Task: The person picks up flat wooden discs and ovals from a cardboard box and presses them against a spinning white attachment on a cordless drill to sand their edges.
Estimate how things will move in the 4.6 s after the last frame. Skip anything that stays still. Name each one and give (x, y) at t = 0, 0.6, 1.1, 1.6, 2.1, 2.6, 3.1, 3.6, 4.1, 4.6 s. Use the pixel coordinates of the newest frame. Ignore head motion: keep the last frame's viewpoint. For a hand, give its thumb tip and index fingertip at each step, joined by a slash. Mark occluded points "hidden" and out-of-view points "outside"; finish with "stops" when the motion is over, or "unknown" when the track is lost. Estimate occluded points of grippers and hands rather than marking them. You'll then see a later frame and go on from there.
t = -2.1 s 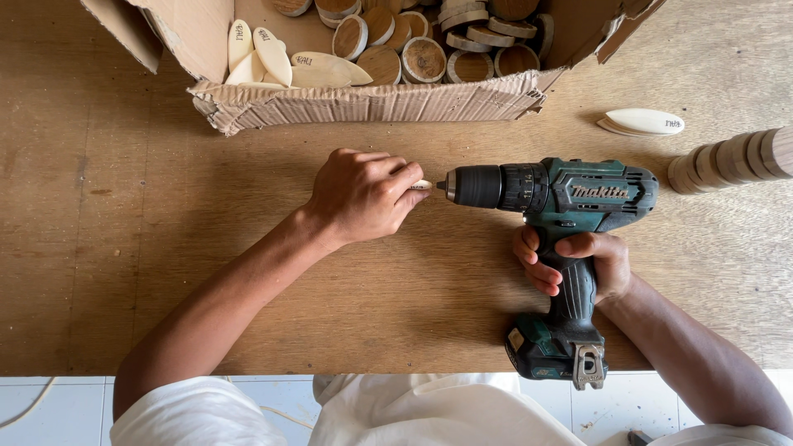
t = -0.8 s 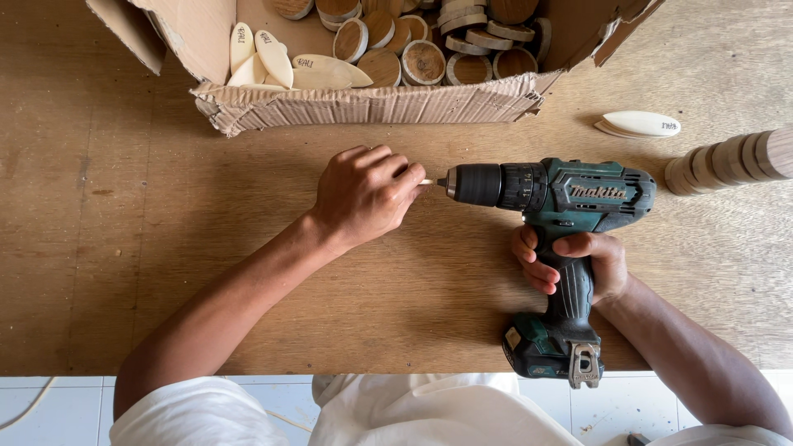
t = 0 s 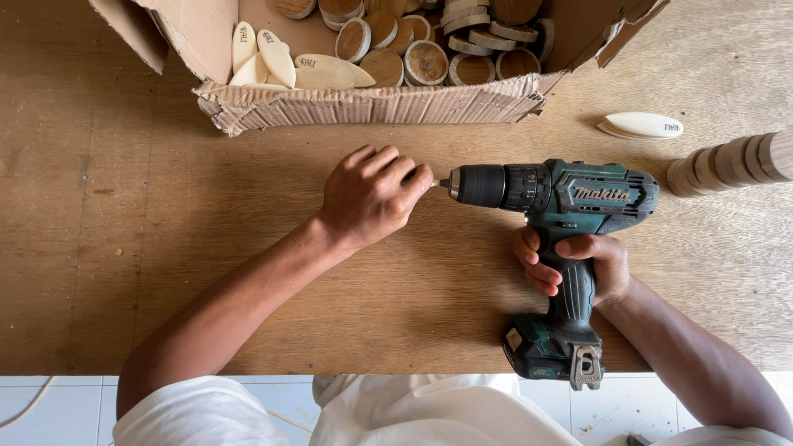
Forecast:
left hand: (411, 172)/(419, 177) (410, 169)/(414, 175) (422, 171)/(417, 180) (422, 183)/(414, 177) (418, 185)/(412, 175) (422, 192)/(416, 182) (419, 190)/(413, 183) (422, 190)/(415, 182) (421, 191)/(417, 181) (413, 186)/(406, 180)

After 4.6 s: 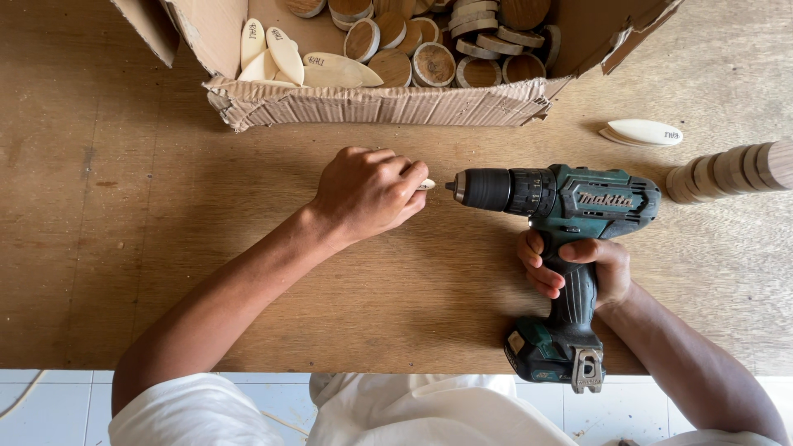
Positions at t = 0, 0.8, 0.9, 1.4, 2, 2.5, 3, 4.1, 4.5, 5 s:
green and black Makita cordless drill: (575, 230) (574, 224) (573, 225) (567, 222) (566, 223) (572, 218) (577, 215) (554, 212) (557, 212) (568, 217)
pale wooden oval marked BALI: (414, 185) (425, 216) (428, 224) (515, 155) hidden hidden hidden (644, 109) stops
pale wooden oval marked BALI: (285, 56) (285, 56) (285, 56) (285, 56) (285, 56) (285, 56) (285, 56) (291, 60) outside (407, 171)
left hand: (420, 186)/(413, 180) (445, 224)/(439, 201) (448, 231)/(445, 204) (532, 174)/(542, 132) (668, 156)/(670, 137) (670, 146)/(669, 139) (667, 143)/(675, 136) (298, 34)/(283, 43) (299, 2)/outside (421, 152)/(426, 142)
right hand: (573, 257)/(540, 248) (578, 251)/(528, 233) (576, 252)/(525, 234) (566, 250)/(517, 234) (565, 248)/(520, 232) (568, 243)/(530, 225) (570, 239)/(530, 226) (559, 238)/(511, 232) (560, 237)/(512, 231) (579, 246)/(528, 233)

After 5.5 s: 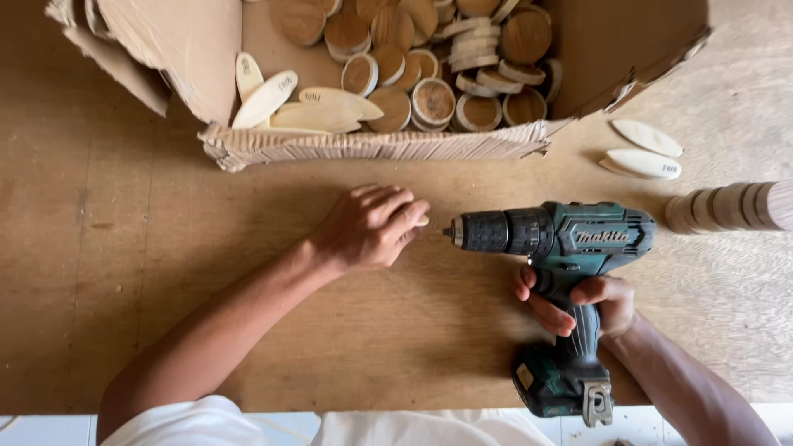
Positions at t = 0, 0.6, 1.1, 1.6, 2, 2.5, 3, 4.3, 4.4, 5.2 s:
pale wooden oval marked BALI: (406, 221) (411, 225) (411, 225) (413, 226) (413, 228) (388, 203) (411, 227) stops
left hand: (421, 218)/(425, 206) (428, 229)/(427, 213) (426, 225)/(424, 215) (428, 214)/(417, 214) (428, 215)/(417, 218) (401, 212)/(403, 181) (428, 232)/(431, 219) (429, 226)/(433, 215) stops
right hand: (587, 297)/(531, 279) (584, 297)/(532, 278) (584, 298)/(532, 279) (574, 292)/(535, 281) (570, 293)/(537, 284) (588, 296)/(543, 275) (581, 301)/(533, 282) stops

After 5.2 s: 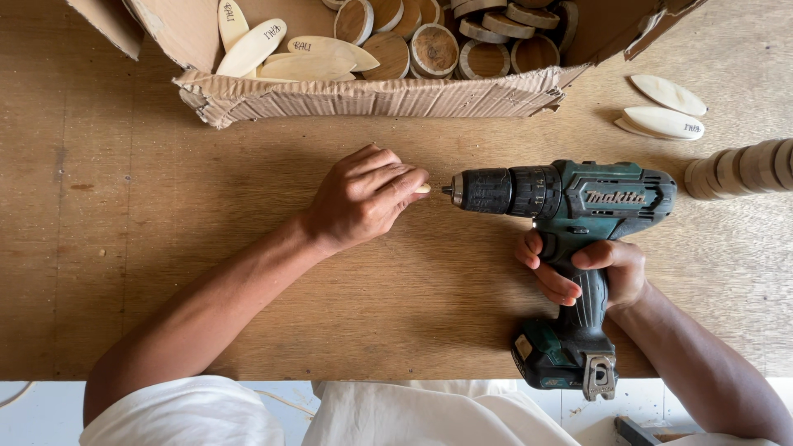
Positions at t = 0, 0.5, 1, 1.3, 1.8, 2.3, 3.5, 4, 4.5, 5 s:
pale wooden oval marked BALI: (410, 188) (410, 189) (417, 192) (385, 166) (412, 187) stops
left hand: (427, 190)/(429, 178) (426, 187)/(426, 176) (422, 188)/(419, 182) (402, 173)/(407, 151) (426, 192)/(436, 173) (428, 194)/(439, 170) (431, 194)/(432, 173) (427, 187)/(436, 176) stops

